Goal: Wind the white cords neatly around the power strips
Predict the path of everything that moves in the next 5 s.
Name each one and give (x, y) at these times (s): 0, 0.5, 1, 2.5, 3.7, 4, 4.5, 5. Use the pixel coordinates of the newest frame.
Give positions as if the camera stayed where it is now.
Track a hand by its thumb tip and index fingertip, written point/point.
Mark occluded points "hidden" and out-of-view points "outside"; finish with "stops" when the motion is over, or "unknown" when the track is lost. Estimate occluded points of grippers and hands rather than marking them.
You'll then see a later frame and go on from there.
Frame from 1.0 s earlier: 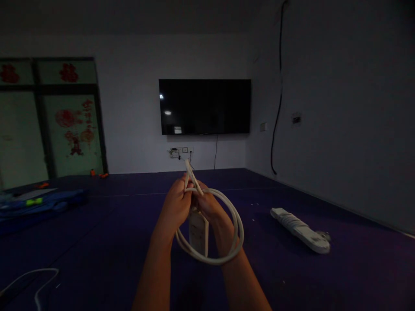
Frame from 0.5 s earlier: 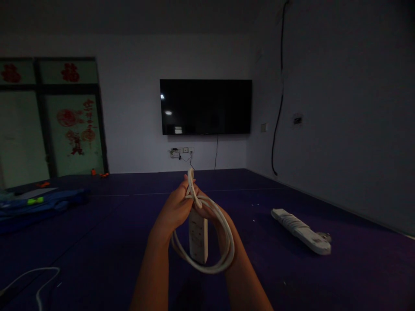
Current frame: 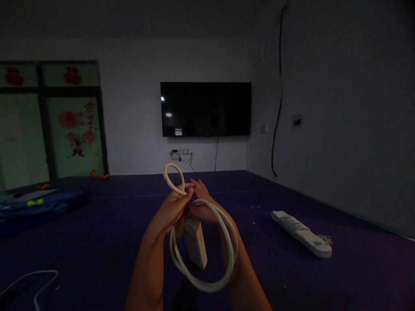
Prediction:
cream power strip with looped cord: (195, 242) (185, 236) (183, 236) (185, 238) (187, 239) (192, 242) (197, 243) (193, 247)
right hand: (184, 204)/(180, 190) (203, 190)/(191, 190) (195, 199)/(187, 201) (196, 187)/(188, 179) (185, 198)/(200, 152) (207, 190)/(209, 163) (215, 170)/(217, 180) (203, 179)/(197, 192)

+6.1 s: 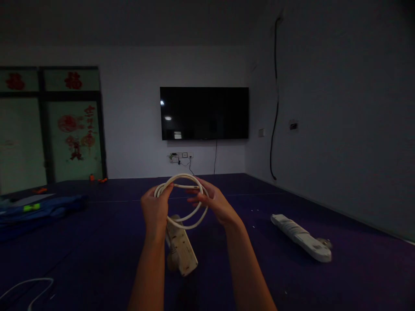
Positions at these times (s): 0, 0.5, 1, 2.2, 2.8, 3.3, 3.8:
cream power strip with looped cord: (182, 247) (187, 245) (187, 246) (190, 251) (198, 259) (187, 268) (184, 264)
left hand: (173, 184)/(169, 189) (179, 185)/(176, 195) (173, 180)/(170, 189) (208, 221)/(206, 201) (229, 240)/(234, 242) (205, 223)/(205, 223) (201, 220)/(200, 222)
right hand: (200, 191)/(190, 181) (193, 197)/(189, 182) (190, 196)/(191, 173) (227, 175)/(220, 182) (243, 176)/(234, 181) (245, 176)/(238, 178) (252, 176)/(245, 180)

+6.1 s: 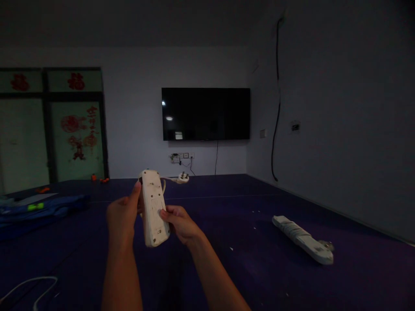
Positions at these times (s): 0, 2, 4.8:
cream power strip with looped cord: (154, 208) (184, 190) (88, 272)
left hand: (141, 185)/(142, 199) (181, 188)/(184, 196) (109, 254)/(107, 248)
right hand: (161, 213)/(155, 215) (190, 189)/(180, 199) (190, 194)/(188, 193)

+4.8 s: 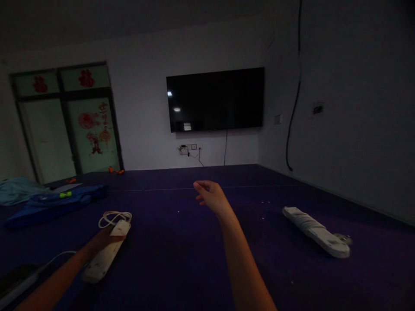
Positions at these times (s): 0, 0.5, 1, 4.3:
white power strip with blue sockets: (315, 231) (315, 231) (315, 231) (200, 260)
right hand: (194, 184)/(193, 184) (198, 183)/(197, 183) (225, 169)/(221, 169) (204, 254)/(199, 251)

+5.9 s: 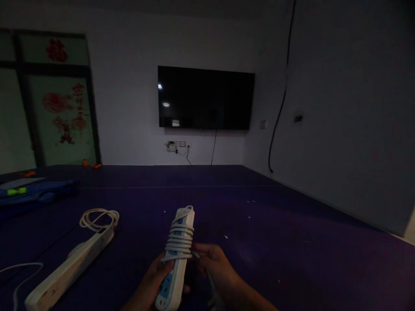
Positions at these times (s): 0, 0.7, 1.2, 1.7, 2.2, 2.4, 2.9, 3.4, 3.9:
white power strip with blue sockets: (177, 257) (188, 269) (183, 270) (184, 269) (186, 266) (182, 265) (179, 264) (180, 267) (177, 267)
left hand: (174, 259)/(179, 255) (177, 274)/(189, 268) (174, 259)/(185, 293) (178, 257)/(191, 273) (189, 292)/(187, 261) (182, 278)/(188, 271) (169, 291)/(189, 281) (181, 279)/(185, 273) (167, 266)/(186, 268)
right hand: (191, 259)/(183, 258) (210, 257)/(209, 257) (209, 259)/(205, 260) (193, 292)/(190, 256) (193, 281)/(196, 255) (193, 277)/(197, 258) (205, 253)/(209, 263) (217, 244)/(218, 258) (223, 242)/(225, 252)

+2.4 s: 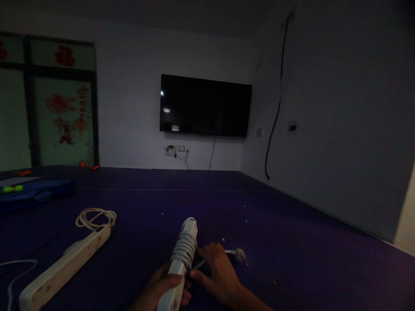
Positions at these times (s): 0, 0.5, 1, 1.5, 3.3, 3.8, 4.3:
left hand: (180, 276)/(185, 270) (167, 289)/(187, 279) (179, 276)/(183, 272) (165, 263)/(184, 266) unknown
right hand: (190, 276)/(194, 258) (202, 253)/(206, 264) (214, 245)/(215, 259) (220, 243)/(222, 254) (184, 284)/(177, 286) (190, 281)/(194, 282) (196, 276)/(206, 270)

